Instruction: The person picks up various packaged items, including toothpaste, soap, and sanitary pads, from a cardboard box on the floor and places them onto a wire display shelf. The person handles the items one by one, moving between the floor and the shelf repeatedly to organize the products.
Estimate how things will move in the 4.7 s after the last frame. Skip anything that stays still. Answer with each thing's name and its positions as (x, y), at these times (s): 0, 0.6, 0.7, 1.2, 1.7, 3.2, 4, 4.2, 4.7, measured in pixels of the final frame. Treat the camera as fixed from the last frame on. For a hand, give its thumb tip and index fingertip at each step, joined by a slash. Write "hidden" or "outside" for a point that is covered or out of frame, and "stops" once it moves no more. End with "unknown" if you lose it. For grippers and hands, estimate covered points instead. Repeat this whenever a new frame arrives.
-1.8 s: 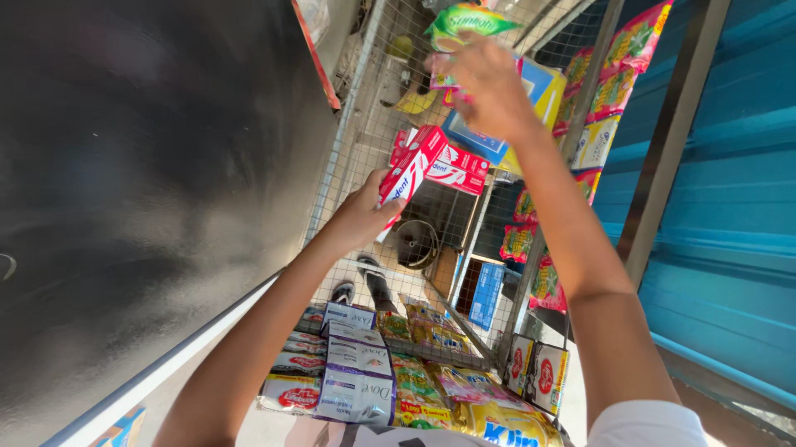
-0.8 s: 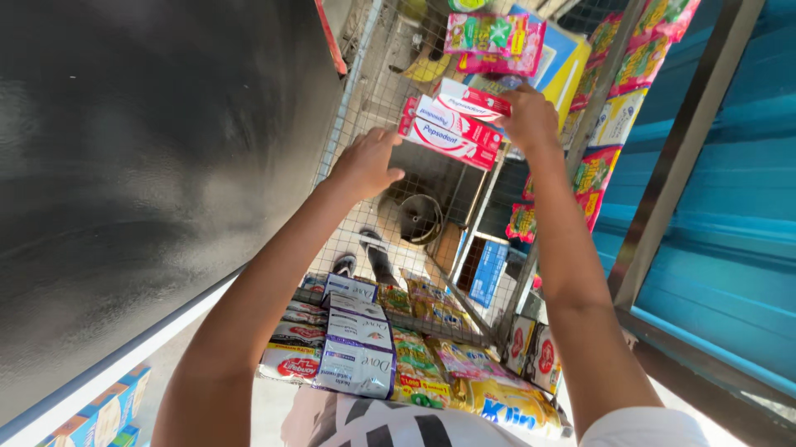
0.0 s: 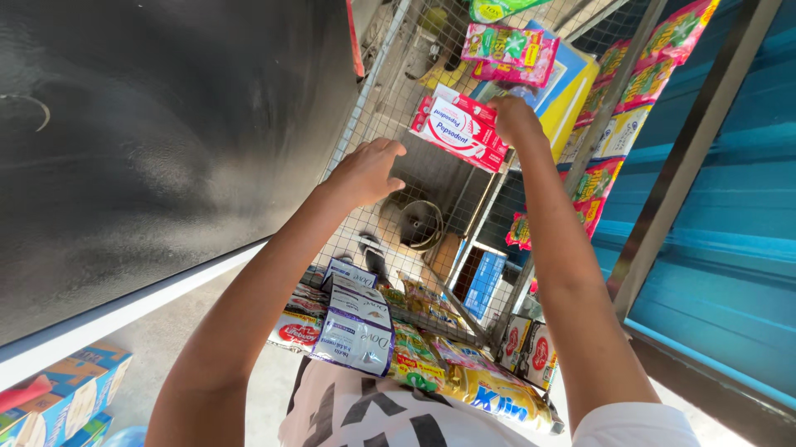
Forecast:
left hand: (399, 186)/(398, 150) (314, 284)/(305, 286) (238, 382)/(215, 434) outside outside outside outside outside outside
right hand: (504, 120)/(489, 104) (436, 160)/(441, 148) (345, 325)/(356, 390) outside outside outside outside outside outside

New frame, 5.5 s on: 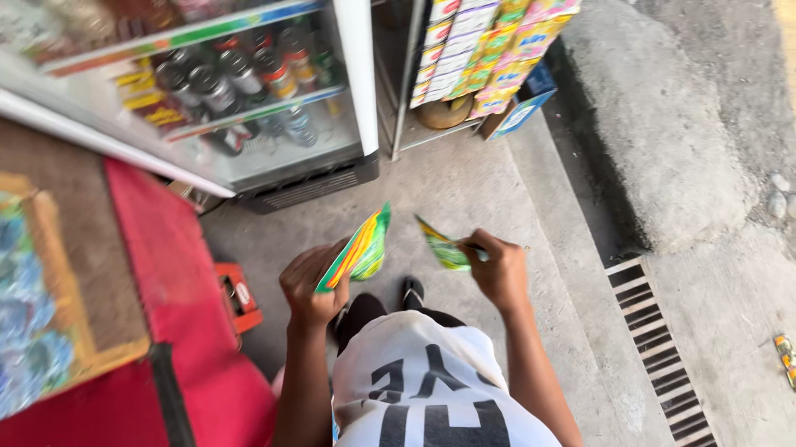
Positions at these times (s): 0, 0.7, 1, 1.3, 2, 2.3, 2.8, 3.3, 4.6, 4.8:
green Sunlight dish soap pouch: (445, 247) outside outside outside outside outside outside outside outside outside
green Sunlight dish soap pouch: (359, 251) outside outside outside outside outside outside outside outside outside
left hand: (348, 256)/(345, 238) outside outside outside outside outside outside outside outside outside
right hand: (463, 246)/(465, 243) outside outside unknown

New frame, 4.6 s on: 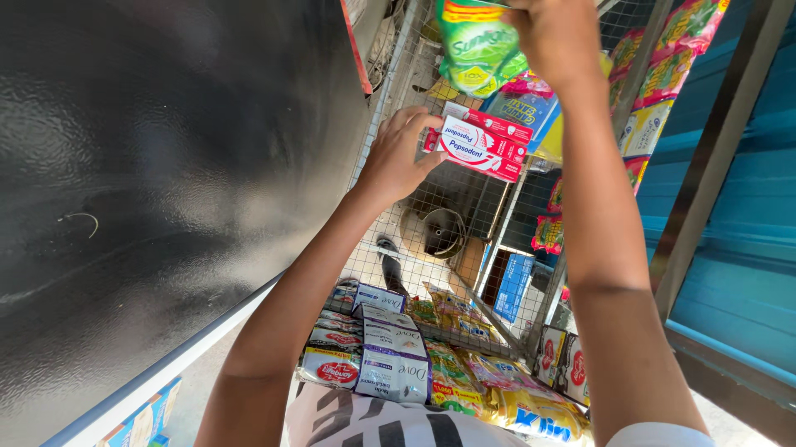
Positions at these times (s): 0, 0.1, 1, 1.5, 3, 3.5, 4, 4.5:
green Sunlight dish soap pouch: (512, 67) (512, 67) (512, 67) (512, 67) (516, 36) (519, 38) (530, 22) (530, 22)
green Sunlight dish soap pouch: (479, 45) (478, 44) (470, 40) (467, 39) (462, 82) (499, 80) (509, 80) (508, 76)
left hand: (442, 156)/(437, 124) (437, 156)/(432, 124) (435, 149)/(429, 119) (443, 129)/(429, 79) (442, 69)/(446, 63) (484, 60)/(490, 51) (503, 58)/(504, 50) (499, 55)/(494, 43)

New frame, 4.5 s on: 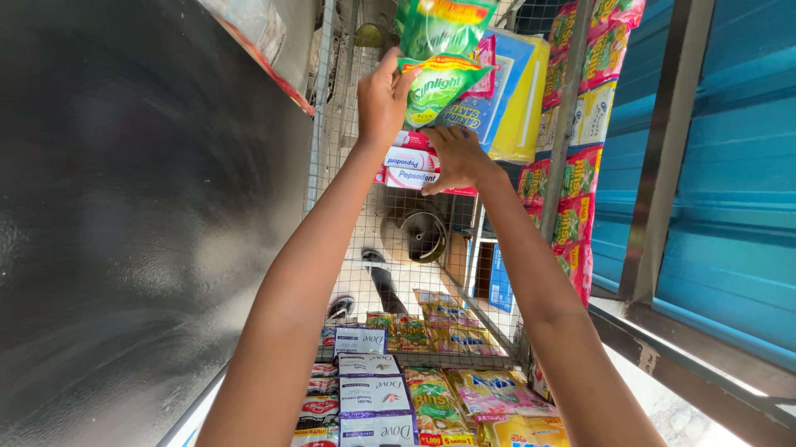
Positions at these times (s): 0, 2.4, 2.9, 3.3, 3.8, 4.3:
left hand: (421, 70)/(414, 58) outside outside outside outside outside

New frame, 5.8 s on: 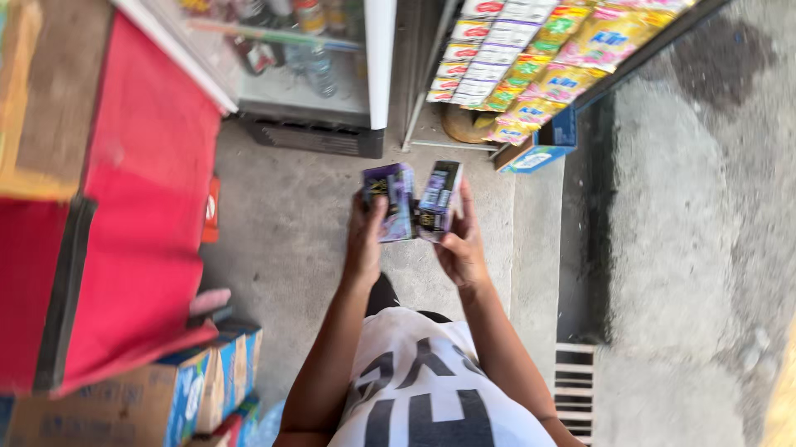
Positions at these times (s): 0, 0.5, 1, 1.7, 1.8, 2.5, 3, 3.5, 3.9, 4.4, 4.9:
purple Giv soap box: (439, 200) (549, 50) outside outside outside hidden hidden hidden hidden hidden hidden
purple Giv soap box: (389, 202) outside outside outside outside outside outside outside outside hidden hidden
left hand: (380, 204)/(381, 191) (501, 39)/(501, 33) outside outside outside outside outside outside outside (343, 150)/(321, 131) (196, 329)/(164, 330)
right hand: (446, 243)/(460, 177) (528, 89)/(575, 33) outside outside outside outside outside outside outside (386, 40)/(374, 5) (205, 292)/(174, 289)

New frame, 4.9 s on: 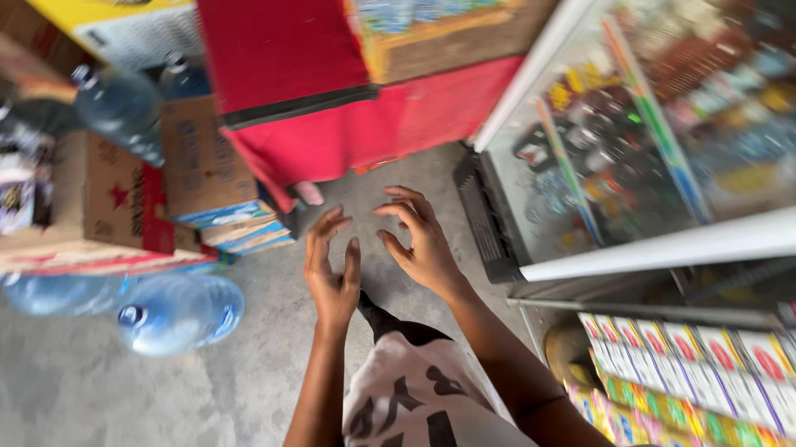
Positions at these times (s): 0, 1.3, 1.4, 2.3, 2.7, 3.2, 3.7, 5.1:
purple Giv soap box: (15, 205) outside outside (8, 149) (246, 269) outside outside outside
pink Giv soap box: hidden (0, 217) (3, 216) (108, 176) (293, 233) (479, 336) (699, 386) outside
left hand: (352, 242)/(347, 221) (25, 233)/outside (27, 230)/outside (118, 199)/(96, 186) (293, 259)/(278, 231) (466, 364)/(462, 328) (684, 409)/(682, 365) outside
right hand: (380, 234)/(378, 213) (31, 230)/(40, 181) (22, 231)/(38, 181) (135, 214)/(163, 183) (308, 287)/(332, 254) outside/(504, 400) outside (749, 370)/(780, 400)

